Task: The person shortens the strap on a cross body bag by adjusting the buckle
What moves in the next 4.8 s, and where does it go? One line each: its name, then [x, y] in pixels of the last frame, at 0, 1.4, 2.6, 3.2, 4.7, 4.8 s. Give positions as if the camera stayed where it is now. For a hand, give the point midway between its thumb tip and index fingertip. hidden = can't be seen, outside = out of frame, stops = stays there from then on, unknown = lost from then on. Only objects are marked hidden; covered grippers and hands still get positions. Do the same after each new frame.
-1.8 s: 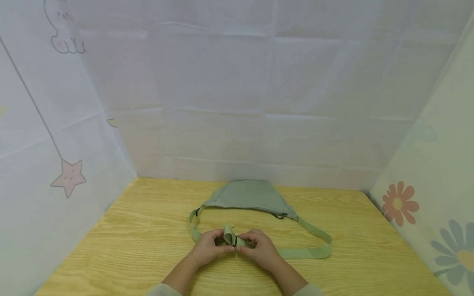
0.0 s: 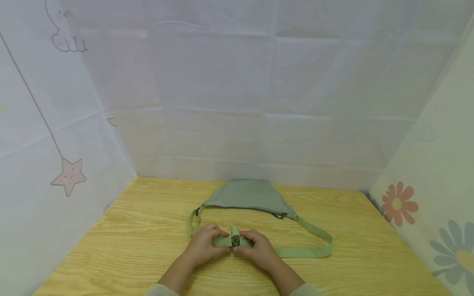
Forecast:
left hand: [234, 245] [219, 244] [208, 242] [207, 242] [239, 245] [238, 245]

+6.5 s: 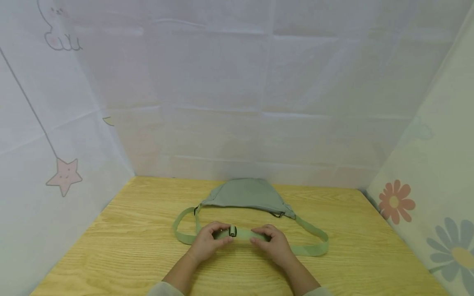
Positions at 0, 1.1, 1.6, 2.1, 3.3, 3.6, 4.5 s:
right hand: [255, 237] [246, 238] [243, 239] [242, 241] [254, 246] [254, 245] [252, 242]

